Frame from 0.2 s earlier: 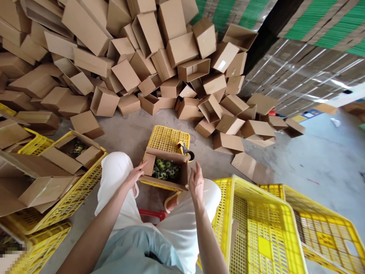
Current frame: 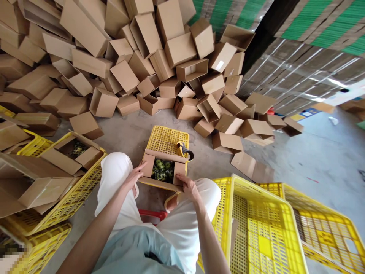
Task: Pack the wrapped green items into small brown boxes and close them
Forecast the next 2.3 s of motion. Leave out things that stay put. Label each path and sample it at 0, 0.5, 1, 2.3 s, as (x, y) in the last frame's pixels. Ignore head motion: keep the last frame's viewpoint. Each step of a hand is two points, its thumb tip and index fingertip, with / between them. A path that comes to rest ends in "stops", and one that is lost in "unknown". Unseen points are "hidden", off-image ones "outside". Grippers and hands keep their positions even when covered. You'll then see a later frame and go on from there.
left hand: (144, 174)/(148, 162) (141, 162)/(146, 161) (149, 170)/(143, 158) (148, 168)/(146, 159)
right hand: (184, 185)/(176, 178) (182, 176)/(182, 175) (180, 173)/(190, 158) (176, 175)/(182, 166)

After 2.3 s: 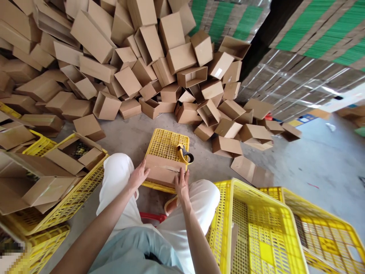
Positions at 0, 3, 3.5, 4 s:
left hand: (149, 169)/(147, 160) (140, 166)/(143, 162) (144, 164)/(148, 160) (147, 166)/(146, 159)
right hand: (177, 176)/(182, 168) (185, 192)/(182, 174) (180, 179)/(181, 170) (189, 176)/(188, 168)

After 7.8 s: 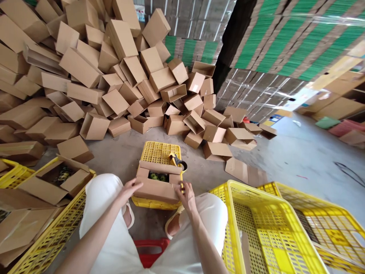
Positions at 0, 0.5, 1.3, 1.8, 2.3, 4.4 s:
left hand: (141, 180)/(142, 177) (143, 184)/(137, 170) (143, 181)/(139, 170) (139, 175)/(140, 170) (149, 190)/(144, 170) (139, 174)/(142, 169)
right hand: (178, 187)/(179, 181) (180, 179)/(181, 171) (175, 185)/(176, 180) (179, 181)/(179, 184) (171, 190)/(175, 180) (180, 192)/(181, 179)

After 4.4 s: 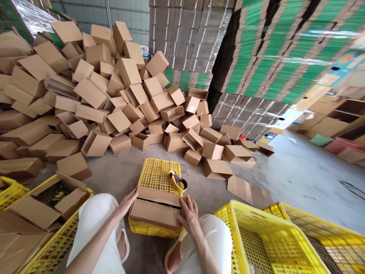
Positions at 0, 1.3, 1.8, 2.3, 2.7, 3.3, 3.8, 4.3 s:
left hand: (137, 192)/(140, 187) (140, 201)/(139, 190) (134, 197)/(133, 200) (137, 217)/(139, 199) (138, 215)/(138, 196) (141, 212)/(142, 193) (141, 205)/(141, 192) (139, 196)/(141, 192)
right hand: (179, 214)/(180, 199) (175, 207)/(177, 198) (179, 217)/(184, 201) (176, 230)/(182, 202) (176, 217)/(175, 195) (182, 200)/(183, 196) (183, 221)/(175, 205) (178, 210)/(179, 204)

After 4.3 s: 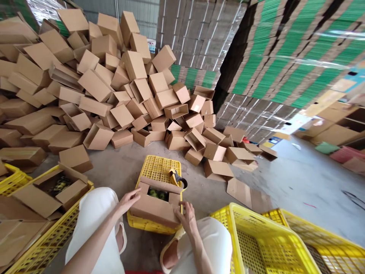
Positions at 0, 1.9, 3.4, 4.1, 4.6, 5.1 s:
left hand: (139, 192)/(141, 188) (138, 187)/(137, 182) (143, 212)/(139, 184) (132, 195)/(131, 179) (134, 194)/(135, 183) (138, 192)/(140, 182)
right hand: (177, 208)/(178, 203) (179, 205)/(180, 203) (182, 211)/(185, 192) (185, 210)/(183, 190) (183, 209)/(174, 202) (182, 223)/(182, 201)

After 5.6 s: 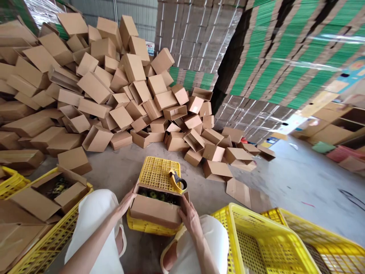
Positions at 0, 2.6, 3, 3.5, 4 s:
left hand: (137, 191)/(140, 185) (129, 190)/(134, 185) (140, 198)/(143, 193) (137, 202)/(143, 191) (139, 194)/(141, 192)
right hand: (181, 209)/(180, 194) (173, 214)/(173, 193) (177, 203)/(177, 194) (179, 221)/(172, 207) (177, 207)/(177, 203)

